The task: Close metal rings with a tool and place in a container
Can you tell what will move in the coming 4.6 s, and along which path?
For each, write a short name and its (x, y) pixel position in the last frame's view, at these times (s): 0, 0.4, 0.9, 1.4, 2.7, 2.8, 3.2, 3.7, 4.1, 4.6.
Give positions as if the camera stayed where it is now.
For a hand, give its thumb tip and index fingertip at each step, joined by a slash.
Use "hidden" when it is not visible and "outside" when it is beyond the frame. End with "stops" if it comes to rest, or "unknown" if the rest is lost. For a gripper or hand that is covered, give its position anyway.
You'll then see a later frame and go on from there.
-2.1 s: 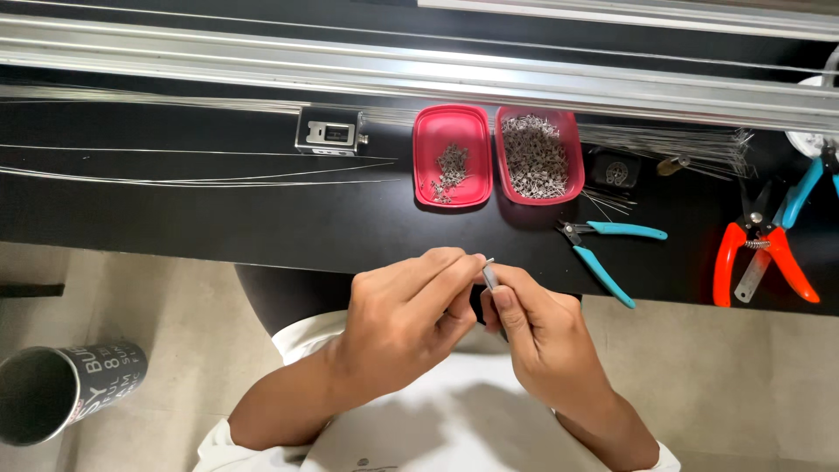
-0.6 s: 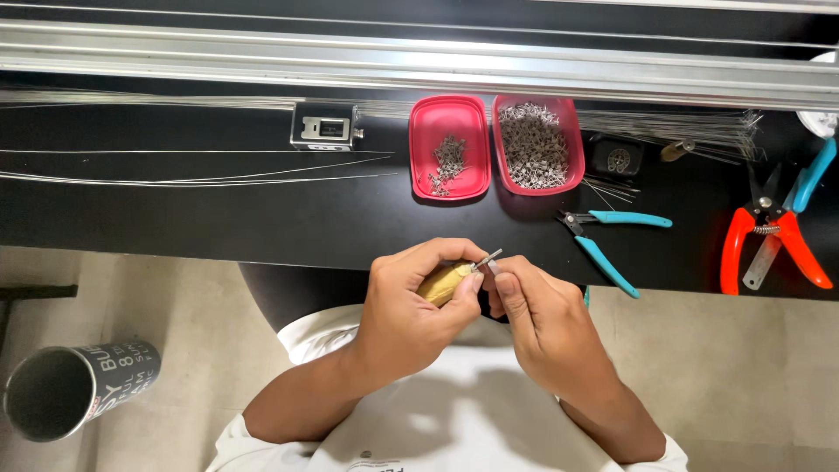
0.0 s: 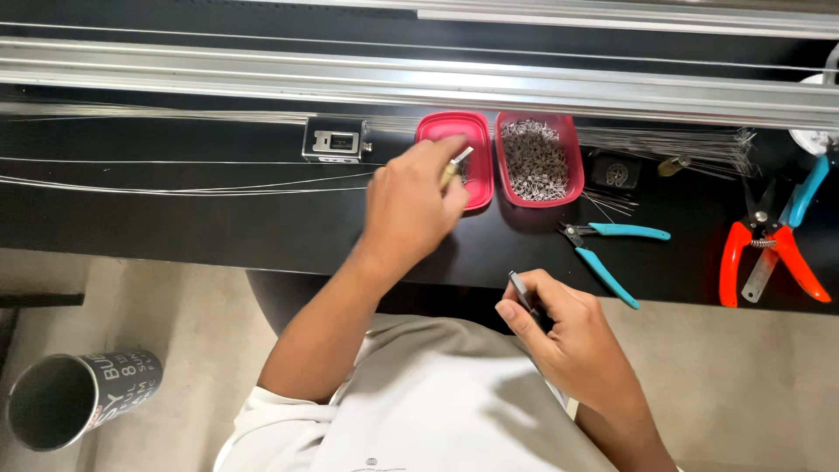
wooden-handled looping tool: (452, 168) (440, 164) (418, 166) (449, 228) (449, 290) (450, 284) (466, 269) (450, 283) (455, 290) (456, 276)
dark-handled flat-nose pliers: (524, 296) (524, 300) (518, 286) (557, 275) (502, 287) (500, 281) (511, 283) (490, 286) (491, 291) (501, 278)
small metal ring: hidden hidden (438, 165) (490, 233) (494, 269) (494, 263) (496, 262) (485, 267) (486, 277) (493, 263)
left hand: (461, 188)/(477, 138) (432, 177)/(425, 179) (419, 176)/(425, 158) (464, 224)/(479, 212) (469, 281)/(484, 268) (469, 283)/(484, 266) (471, 266)/(489, 250) (469, 278)/(479, 268) (469, 291)/(479, 276) (473, 277)/(485, 266)
right hand: (508, 302)/(514, 312) (502, 307)/(510, 315) (493, 292)/(502, 300) (515, 249)/(517, 242) (510, 294)/(490, 280) (507, 294)/(488, 278) (513, 288)/(490, 278) (497, 294)/(482, 288) (498, 296)/(494, 321) (508, 286)/(492, 292)

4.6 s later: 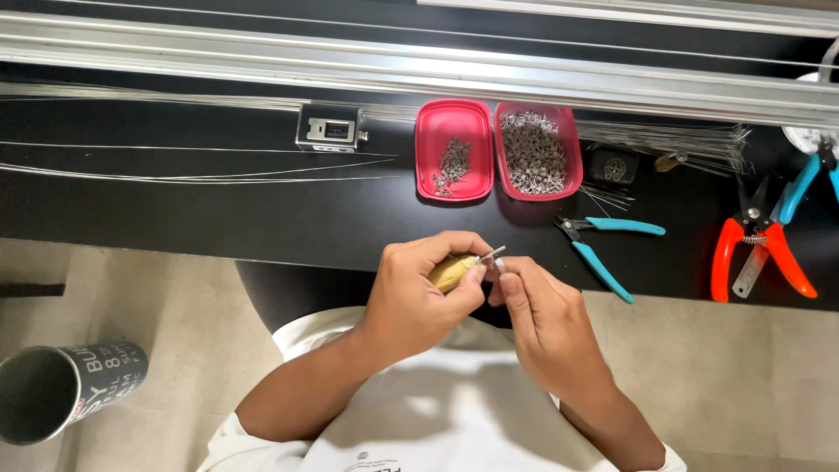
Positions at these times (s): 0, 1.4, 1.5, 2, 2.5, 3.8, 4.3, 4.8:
wooden-handled looping tool: (458, 270) (438, 253) (448, 266) (446, 296) (451, 293) (455, 289) (457, 291) (451, 283)
dark-handled flat-nose pliers: (502, 273) (546, 259) (548, 262) (536, 271) (535, 265) (487, 289) (493, 289) (498, 284)
small metal ring: hidden (497, 246) (500, 249) (494, 274) (493, 270) (480, 273) (490, 275) (493, 265)
left hand: (475, 271)/(487, 260) (482, 239)/(483, 241) (485, 250)/(485, 253) (474, 294)/(489, 274) (472, 289)/(481, 268) (464, 284)/(471, 267) (475, 289)/(487, 273) (472, 284)/(483, 268)
right hand: (509, 280)/(492, 287) (497, 255)/(504, 241) (508, 258)/(509, 253) (502, 276)/(498, 271) (496, 273)/(500, 267) (496, 296)/(478, 288) (501, 294)/(488, 304) (505, 290)/(483, 287)

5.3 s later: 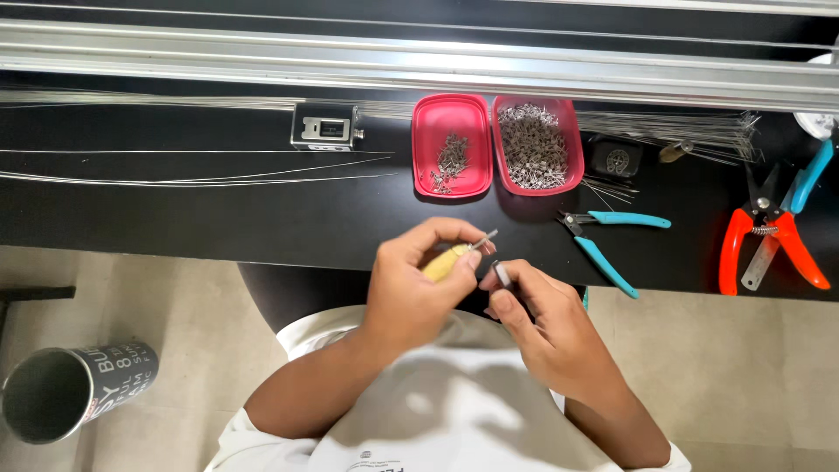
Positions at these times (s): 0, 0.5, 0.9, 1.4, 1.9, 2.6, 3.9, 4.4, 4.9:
wooden-handled looping tool: (452, 260) (428, 141) (425, 136) (426, 142) (439, 251) (448, 286) (470, 283) (459, 284) (463, 284)
dark-handled flat-nose pliers: (505, 281) (515, 290) (520, 291) (517, 289) (560, 248) (563, 258) (559, 257) (499, 282) (502, 281)
small metal ring: hidden hidden hidden hidden (489, 225) (503, 245) (508, 267) (493, 264) (499, 267)
left hand: (471, 253)/(478, 237) (439, 147)/(434, 144) (440, 141)/(417, 160) (432, 147)/(418, 159) (471, 227)/(475, 230) (483, 281)/(475, 256) (484, 282)/(507, 268) (476, 278)/(488, 267) (485, 283)/(494, 271)
right hand: (503, 293)/(488, 299) (516, 315)/(483, 281) (517, 309)/(487, 278) (510, 305)/(486, 279) (518, 251)/(510, 232) (514, 249)/(518, 247) (519, 279)/(526, 237) (508, 292)/(491, 279) (511, 291)/(498, 298)

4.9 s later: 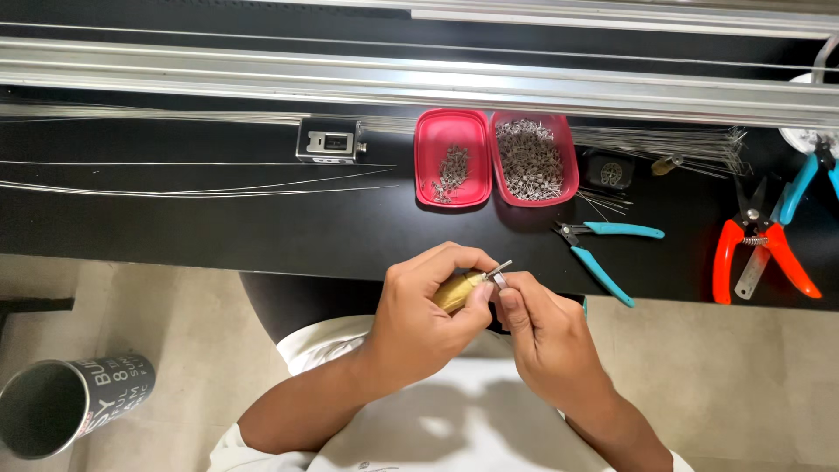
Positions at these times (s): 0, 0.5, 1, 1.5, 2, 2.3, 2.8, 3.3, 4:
wooden-handled looping tool: (463, 288) (468, 294) (456, 277) (437, 153) (421, 152) (419, 171) (455, 254) (453, 294) (441, 289)
dark-handled flat-nose pliers: (501, 287) (504, 291) (524, 279) (524, 299) (509, 301) (522, 272) (559, 245) (569, 275) (501, 289)
small metal ring: hidden hidden hidden hidden hidden (445, 154) (500, 235) (513, 269) (489, 266)
left hand: (484, 287)/(493, 275) (484, 294)/(493, 276) (474, 273)/(484, 254) (443, 171)/(448, 137) (419, 172)/(410, 178) (429, 164)/(431, 161) (484, 237)/(488, 233) (479, 290)/(489, 273) (467, 283)/(481, 270)
right hand: (509, 297)/(497, 304) (509, 300)/(501, 314) (527, 287)/(504, 289) (540, 291)/(509, 296) (520, 295)/(495, 307) (499, 271)/(501, 287) (512, 252)/(514, 235) (523, 268)/(530, 263) (500, 305)/(490, 270)

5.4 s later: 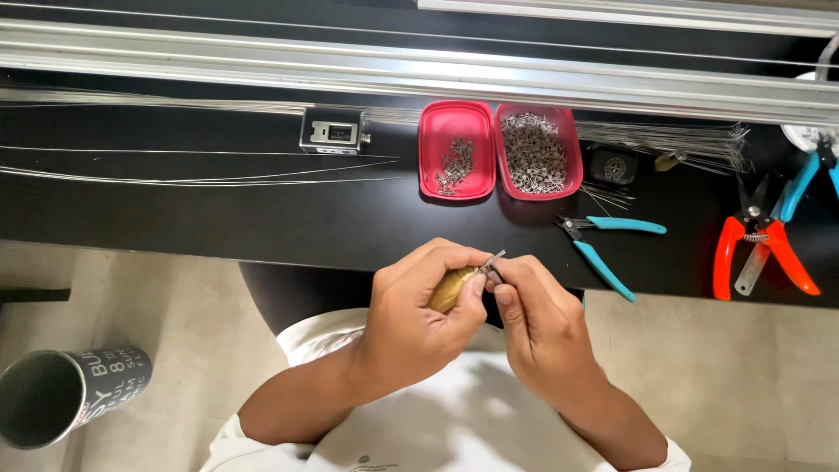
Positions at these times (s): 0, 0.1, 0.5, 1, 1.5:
wooden-handled looping tool: (456, 286) (458, 287) (465, 289) (462, 283) (470, 271)
small metal ring: (489, 265) (488, 266) (498, 273) (502, 266) (509, 260)
left hand: (472, 276)/(484, 262) (473, 279)/(483, 263) (484, 284)/(492, 268) (486, 283)/(497, 269) (492, 269)/(506, 257)
right hand: (506, 291)/(487, 278) (504, 288)/(488, 282) (508, 292)/(494, 297) (515, 287)/(496, 296) (517, 290)/(499, 290)

